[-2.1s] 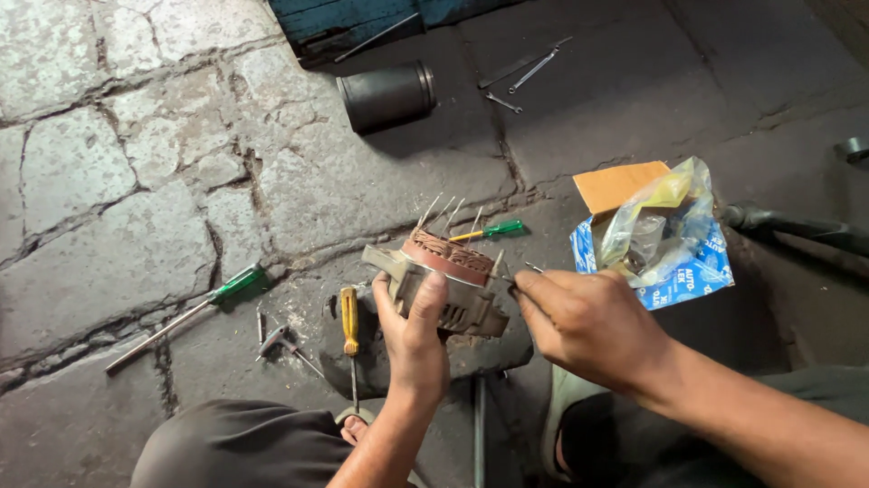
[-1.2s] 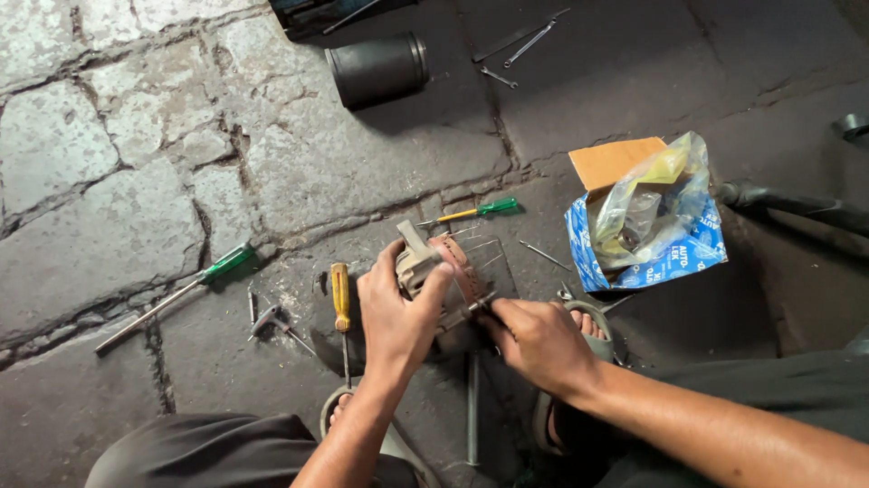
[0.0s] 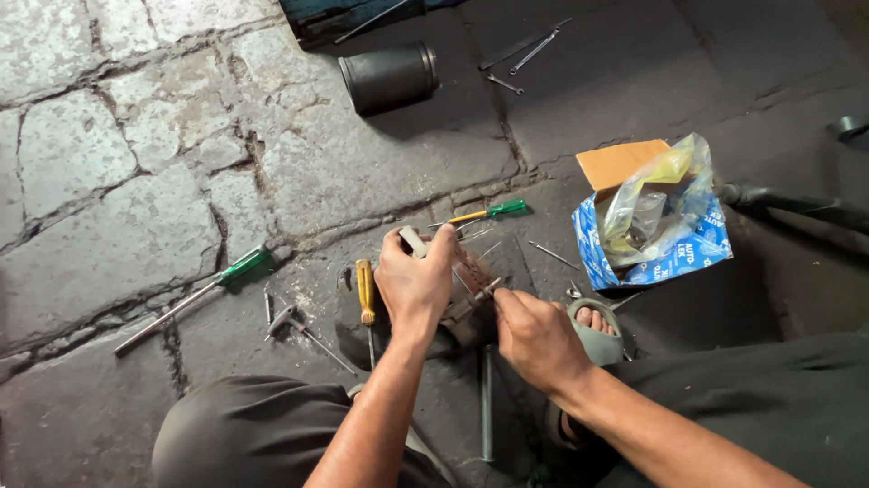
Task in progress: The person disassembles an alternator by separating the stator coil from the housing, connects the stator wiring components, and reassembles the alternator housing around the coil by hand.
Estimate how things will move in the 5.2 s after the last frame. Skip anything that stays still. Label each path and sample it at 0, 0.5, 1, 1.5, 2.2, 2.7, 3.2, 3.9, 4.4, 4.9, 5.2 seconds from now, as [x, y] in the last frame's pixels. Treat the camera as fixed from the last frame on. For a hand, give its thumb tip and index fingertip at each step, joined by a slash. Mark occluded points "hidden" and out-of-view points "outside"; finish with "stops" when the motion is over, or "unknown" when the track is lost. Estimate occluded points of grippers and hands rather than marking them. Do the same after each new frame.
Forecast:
alternator housing with copper stator coil: [456, 287] [467, 291] [479, 272] [475, 272] [464, 282] [477, 285] [489, 266] [481, 272] [486, 283] [478, 271] [468, 272]
small steel spanner: [494, 296] [496, 303] [514, 314] [532, 326] [499, 319] [511, 321] [515, 324] [521, 327] [519, 328] [555, 310] [580, 299]
left hand: [445, 228]/[419, 240] [453, 234]/[412, 228] [498, 241]/[447, 217] [488, 240]/[445, 219] [464, 228]/[429, 220] [476, 234]/[437, 222] [503, 244]/[456, 219] [491, 239]/[446, 217] [478, 231]/[446, 217] [446, 216]/[441, 211] [437, 211]/[440, 207]
right hand: [499, 309]/[496, 298] [511, 321]/[507, 314] [535, 331]/[535, 322] [522, 326]/[530, 310] [497, 329]/[501, 321] [506, 326]/[514, 326] [537, 327]/[537, 318] [516, 333]/[517, 320] [513, 325]/[516, 314] [534, 322]/[536, 325] [581, 306]/[575, 290]

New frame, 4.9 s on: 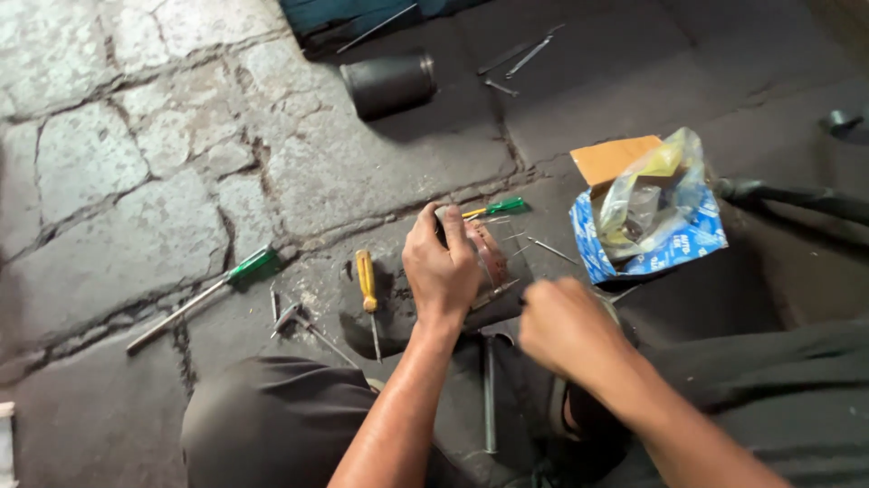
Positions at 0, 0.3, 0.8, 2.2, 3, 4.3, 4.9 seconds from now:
alternator housing with copper stator coil: [481, 260] [471, 261] [477, 255] [466, 262] [473, 262] [448, 249] [420, 242]
small steel spanner: [556, 298] [579, 285] [577, 199] [510, 208] [510, 203] [554, 183] [493, 266]
left hand: [451, 206]/[445, 203] [442, 202]/[444, 199] [466, 232]/[459, 218] [461, 226]/[454, 207] [480, 239]/[469, 214] [419, 212]/[420, 196] [374, 209]/[394, 222]
right hand: [535, 311]/[537, 314] [580, 291]/[574, 278] [581, 220]/[582, 201] [506, 198]/[511, 216] [490, 202]/[500, 205] [571, 153]/[560, 180] [502, 265]/[493, 269]

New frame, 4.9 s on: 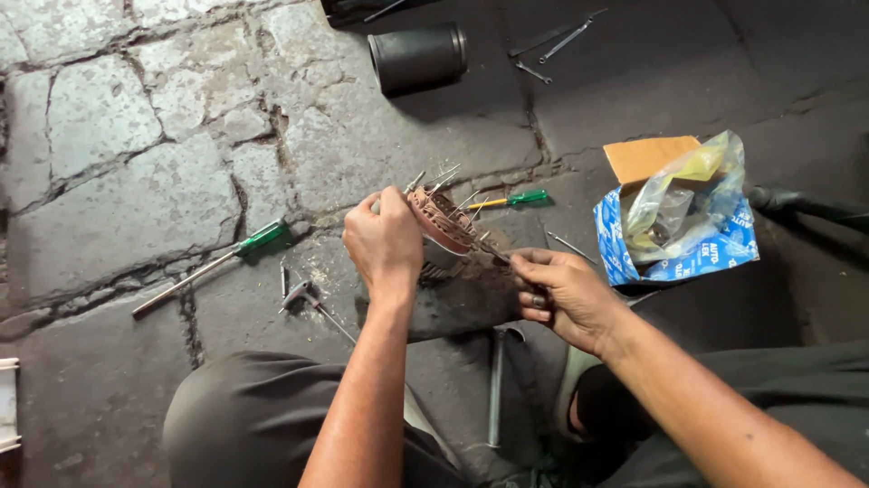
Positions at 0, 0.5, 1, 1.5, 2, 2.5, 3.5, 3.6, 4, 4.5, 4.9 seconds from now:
alternator housing with copper stator coil: [434, 230] [439, 230] [465, 246] [487, 257] [486, 256] [497, 263] [506, 260] [506, 257] [507, 271] [465, 241] [458, 235]
small steel spanner: [508, 260] [505, 259] [513, 267] [520, 287] [596, 253] [575, 217] [544, 228] [540, 212] [528, 224] [581, 198] [526, 263]
left hand: [388, 193]/[408, 207] [390, 192]/[403, 202] [438, 223]/[432, 212] [465, 225]/[459, 216] [477, 225]/[459, 189] [492, 244]/[489, 212] [519, 253]/[511, 216] [519, 256]/[511, 219] [513, 271]/[510, 230] [427, 198]/[422, 185] [418, 192]/[422, 189]
right hand: [518, 259]/[508, 263] [504, 264]/[500, 252] [518, 274]/[513, 275] [522, 296]/[520, 299] [585, 278]/[574, 250] [566, 223]/[566, 221] [537, 230]/[534, 222] [534, 211]/[533, 210] [520, 179]/[529, 202] [595, 197]/[578, 191] [531, 260]/[517, 265]

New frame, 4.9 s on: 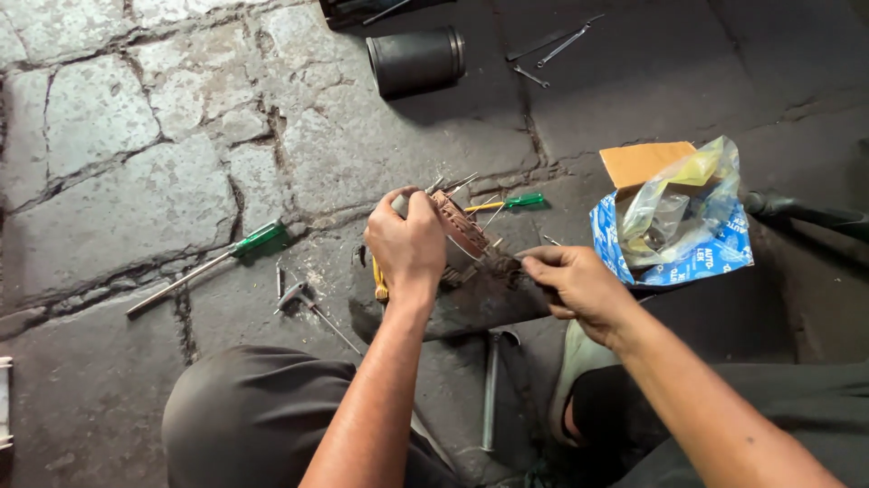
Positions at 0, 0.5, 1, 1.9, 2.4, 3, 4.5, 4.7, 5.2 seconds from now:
alternator housing with copper stator coil: [454, 236] [456, 237] [459, 238] [453, 233] [471, 247] [498, 256] [502, 258] [504, 271] [496, 280]
small steel spanner: [521, 264] [508, 269] [505, 263] [503, 266] [508, 327] [600, 196] [542, 189] [538, 205] [516, 224]
left hand: [414, 194]/[418, 191] [415, 198]/[419, 191] [420, 199]/[420, 190] [420, 203]/[407, 185] [463, 219]/[450, 193] [508, 246]/[497, 207] [514, 243]/[498, 211] [519, 259]/[502, 225] [509, 265]/[493, 235]
right hand: [527, 261]/[512, 266] [509, 276]/[506, 269] [513, 270]/[499, 251] [492, 268]/[491, 279] [511, 330]/[496, 334] [639, 210]/[579, 169] [530, 192]/[527, 207] [539, 182]/[526, 223] [506, 179]/[511, 224]

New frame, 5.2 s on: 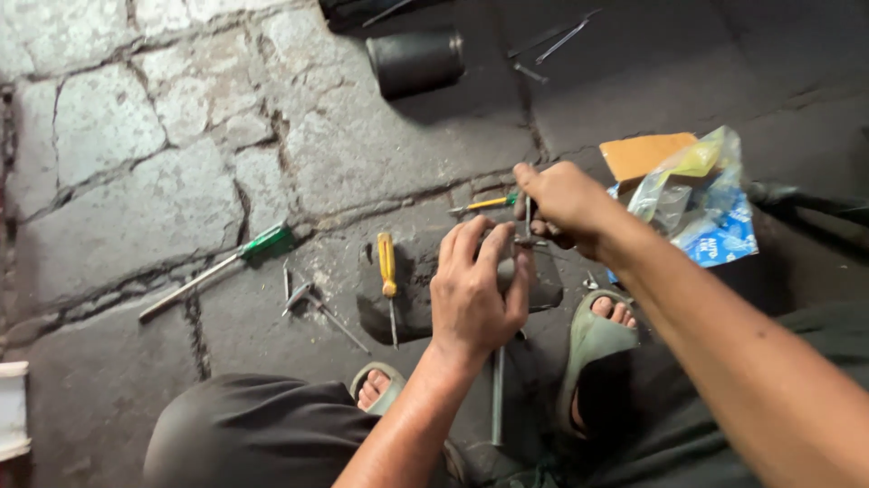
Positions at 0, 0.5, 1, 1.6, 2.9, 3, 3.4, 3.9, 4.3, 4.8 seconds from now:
alternator housing with copper stator coil: [508, 271] [480, 229] [470, 227] [471, 222] [478, 236] [475, 234] [494, 239] [503, 241] [508, 240] [508, 250]
small steel spanner: [528, 214] [604, 197] [523, 264] [524, 251] [516, 274] [519, 275] [579, 261] [540, 196] [533, 196] [536, 207]
left hand: [521, 257]/[506, 225] [458, 184]/[446, 170] [437, 183]/[425, 174] [437, 178]/[424, 170] [436, 191]/[425, 181] [441, 190]/[430, 181] [498, 209]/[483, 187] [509, 215]/[499, 191] [513, 215]/[503, 190] [516, 222]/[510, 198]
right hand: [520, 168]/[523, 215] [618, 190]/[605, 192] [532, 261]/[519, 261] [524, 258]/[513, 247] [512, 278]/[511, 276] [519, 282]/[518, 283] [613, 277]/[586, 260] [571, 187]/[544, 180] [559, 185]/[530, 180] [561, 191]/[531, 188]

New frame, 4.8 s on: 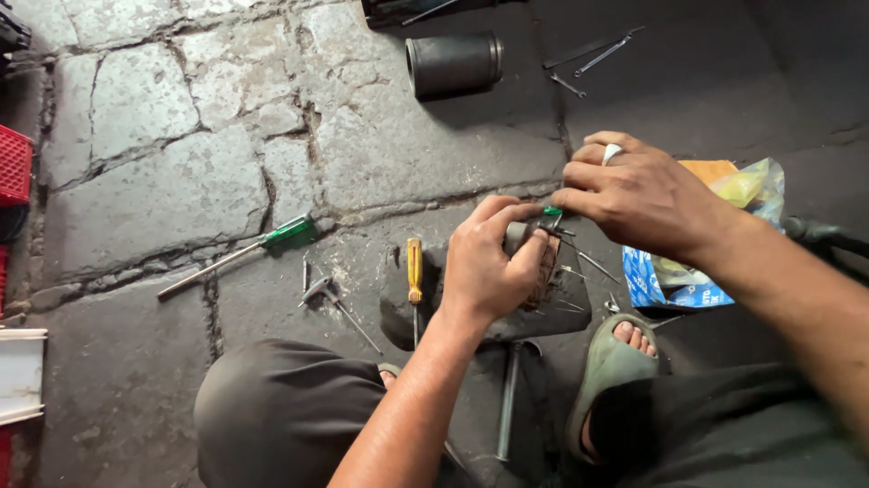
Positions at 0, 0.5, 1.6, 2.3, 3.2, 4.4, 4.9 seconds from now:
alternator housing with copper stator coil: [530, 258] [528, 264] [488, 235] [490, 236] [487, 239] [484, 240] [497, 237]
small steel spanner: [559, 217] [557, 224] [539, 268] [534, 255] [542, 282] [534, 273] [543, 268]
left hand: [539, 231]/[535, 206] [532, 236]/[531, 209] [456, 193]/[442, 182] [458, 197]/[451, 185] [439, 201]/[460, 185] [433, 223]/[434, 197] [449, 221]/[446, 195]
right hand: [585, 202]/[555, 197] [559, 225]/[555, 228] [543, 269]/[534, 289] [530, 259]/[516, 268] [538, 275]/[540, 300] [541, 270]/[532, 289] [547, 267]/[537, 284]

